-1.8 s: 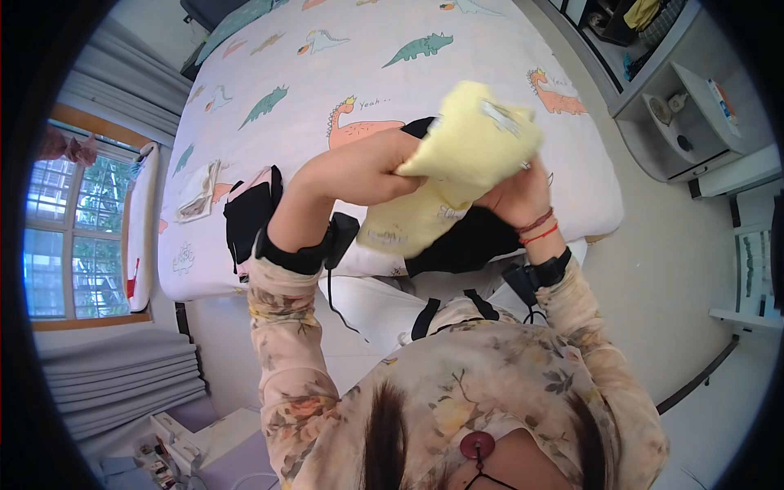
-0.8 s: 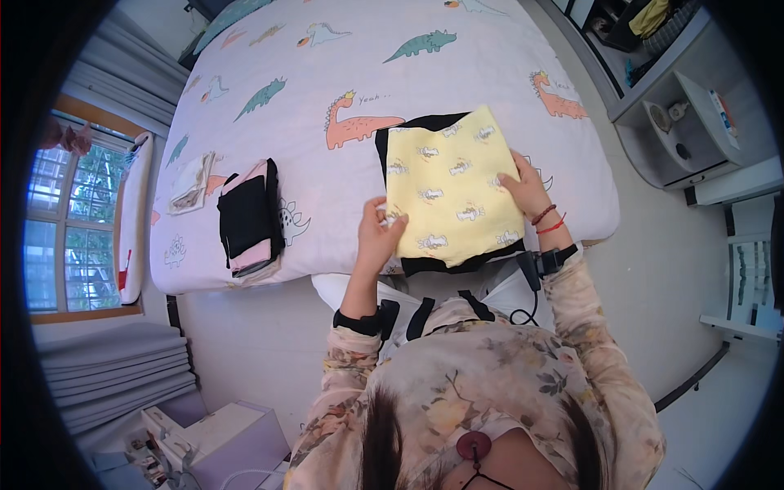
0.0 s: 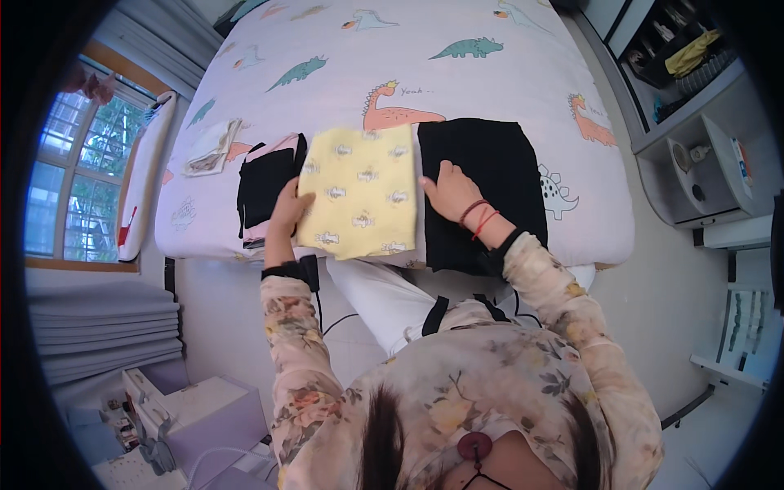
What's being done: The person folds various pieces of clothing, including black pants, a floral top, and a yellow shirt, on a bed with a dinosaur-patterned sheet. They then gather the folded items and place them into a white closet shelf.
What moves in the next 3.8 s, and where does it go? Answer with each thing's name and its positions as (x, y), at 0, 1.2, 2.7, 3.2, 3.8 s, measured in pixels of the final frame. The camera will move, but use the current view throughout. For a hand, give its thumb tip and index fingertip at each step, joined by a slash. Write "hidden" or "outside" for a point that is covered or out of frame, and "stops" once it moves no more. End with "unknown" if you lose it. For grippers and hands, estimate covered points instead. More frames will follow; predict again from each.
yellow printed garment: (359, 192) (359, 196) (487, 195) (498, 186) (496, 202)
folded black pants: (481, 190) (575, 202) (592, 201) (592, 201) (578, 205)
left hand: (317, 197)/(311, 179) (353, 232)/(341, 218) (439, 194)/(432, 180) (439, 177)/(436, 151) (503, 239)/(506, 208)
right hand: (424, 185)/(445, 171) (624, 208)/(615, 207) (533, 198)/(523, 183) (535, 206)/(534, 178) (611, 232)/(615, 233)

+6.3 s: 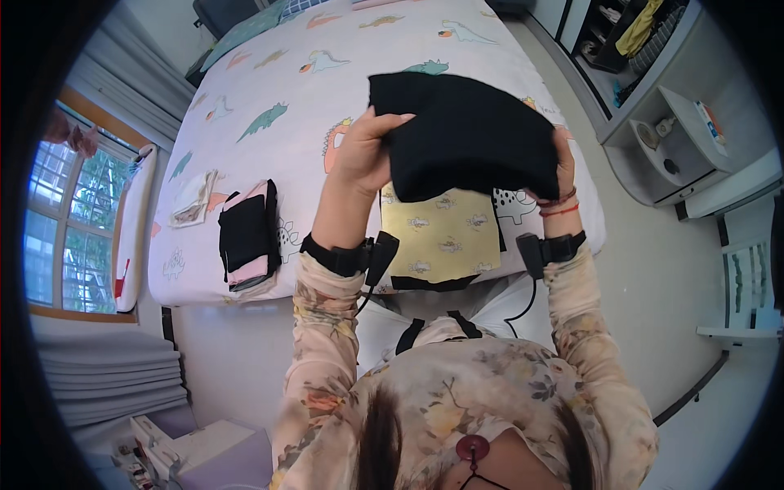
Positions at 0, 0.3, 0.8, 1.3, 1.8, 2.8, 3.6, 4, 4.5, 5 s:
folded black pants: (466, 135) (433, 200) (439, 211) (432, 211) (444, 211) (465, 123) (457, 179) (447, 181) stops
large folded black garment: (435, 283) (435, 283) (418, 268) (405, 256) (393, 245) (516, 214) (466, 252) stops
left hand: (401, 124)/(418, 111) (394, 232)/(399, 223) (401, 246)/(399, 228) (357, 234)/(364, 241) (385, 229)/(399, 227) (499, 119)/(510, 96) (462, 167)/(458, 147) (440, 211)/(422, 188) (287, 244)/(261, 238) (267, 242)/(245, 236)
right hand: (559, 137)/(519, 125) (483, 227)/(473, 219) (487, 239)/(483, 230) (425, 213)/(451, 173) (435, 221)/(455, 187) (486, 175)/(472, 169) (498, 221)/(484, 227) (466, 198)/(472, 172) (473, 197)/(470, 174) unknown

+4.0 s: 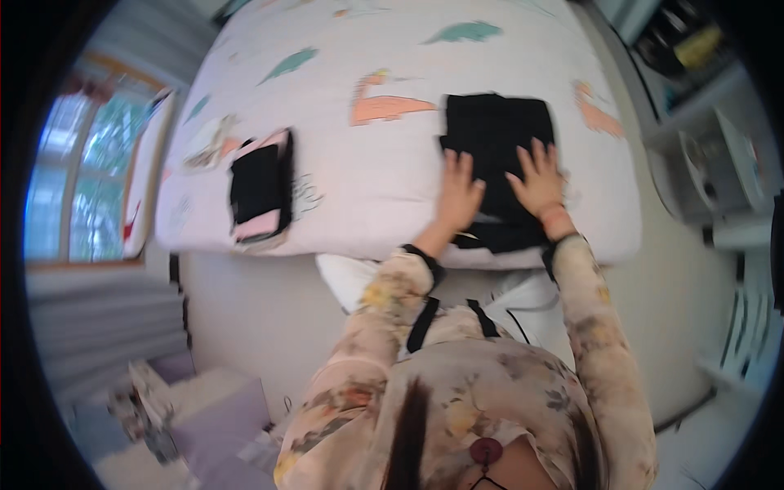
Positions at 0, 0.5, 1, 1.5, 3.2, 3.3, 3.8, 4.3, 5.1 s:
small folded black top: (255, 184) (255, 184) (256, 176) (243, 163) (509, 146) (497, 145) (512, 146) stops
folded pink garment: (257, 224) (257, 224) (257, 224) (257, 224) (257, 224) (257, 224) (257, 224) (260, 177) (389, 158)
left hand: (481, 184)/(466, 155) (304, 192)/(277, 183) (283, 188)/(260, 179) (234, 181)/(230, 176) (487, 171)/(471, 143) (485, 177)/(475, 150) (328, 191)/(303, 179) (278, 200)/(264, 190) (330, 146)/(352, 122)

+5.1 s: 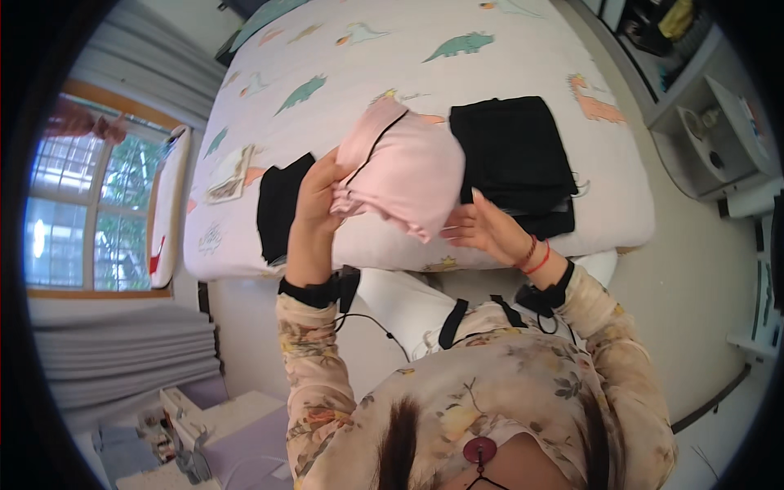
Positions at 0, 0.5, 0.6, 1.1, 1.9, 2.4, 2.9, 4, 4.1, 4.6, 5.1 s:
folded pink garment: (402, 169) (511, 133) (511, 154) (509, 151) (519, 148) stops
folded black shirt: (282, 202) (282, 202) (282, 202) (282, 202) (282, 202) (269, 197) (275, 194) (284, 202) (285, 199) (259, 197) (351, 99)
left hand: (349, 165)/(365, 142) (486, 167)/(489, 156) (490, 186)/(488, 178) (510, 193)/(501, 159) (315, 223)/(295, 201) (291, 221)/(289, 202) (298, 211)/(290, 211) (285, 230)/(275, 224) (284, 230)/(276, 225) (227, 207)/(221, 194) (268, 84)/(261, 57)
right hand: (478, 188)/(451, 199) (546, 135)/(552, 127) (544, 153)/(553, 141) (517, 136)/(518, 111) (496, 157)/(488, 137) (497, 157)/(488, 136) unknown

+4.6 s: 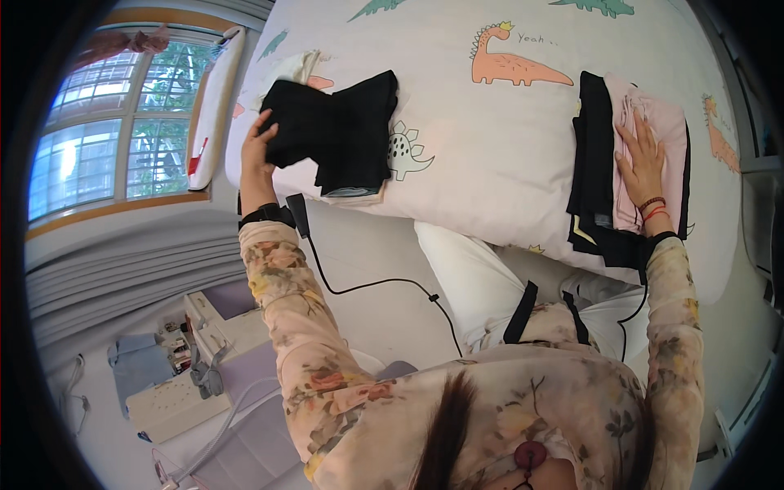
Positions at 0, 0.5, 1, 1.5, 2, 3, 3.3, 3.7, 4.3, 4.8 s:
folded black shirt: (321, 125) (511, 39) (733, 105) (645, 155) (650, 179) (642, 162) stops
folded black garment: (355, 174) (355, 174) (355, 174) (355, 174) (355, 174) (351, 138) (357, 131) (365, 123) outside (696, 209)
left hand: (277, 127)/(271, 111) outside (674, 39)/outside (604, 160)/(586, 126) (631, 148)/(615, 102) (328, 184)/(318, 185) (326, 176)/(318, 176) (349, 165)/(338, 145) outside (622, 206)/(618, 187)
right hand: (620, 153)/(619, 124) (620, 136)/(569, 148) unknown

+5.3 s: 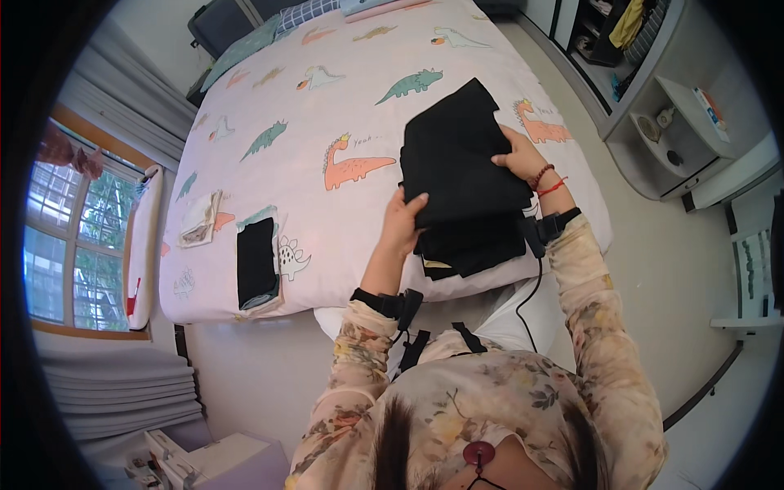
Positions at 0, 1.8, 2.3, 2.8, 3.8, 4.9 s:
folded black garment: (463, 157) (463, 175) (463, 175) (463, 175) hidden hidden
thin folded black garment: (256, 260) (253, 257) (252, 246) (416, 116) (457, 173) (466, 176)
left hand: (426, 197)/(424, 185) (276, 266)/(264, 261) (238, 238)/(242, 230) (363, 121)/(370, 110) (439, 180)/(422, 160) (260, 297)/(265, 296)
right hand: (491, 161)/(490, 127) (472, 177)/(467, 154) (468, 179)/(464, 155) (508, 151)/(471, 156) (471, 161)/(476, 122) (454, 169)/(454, 147)

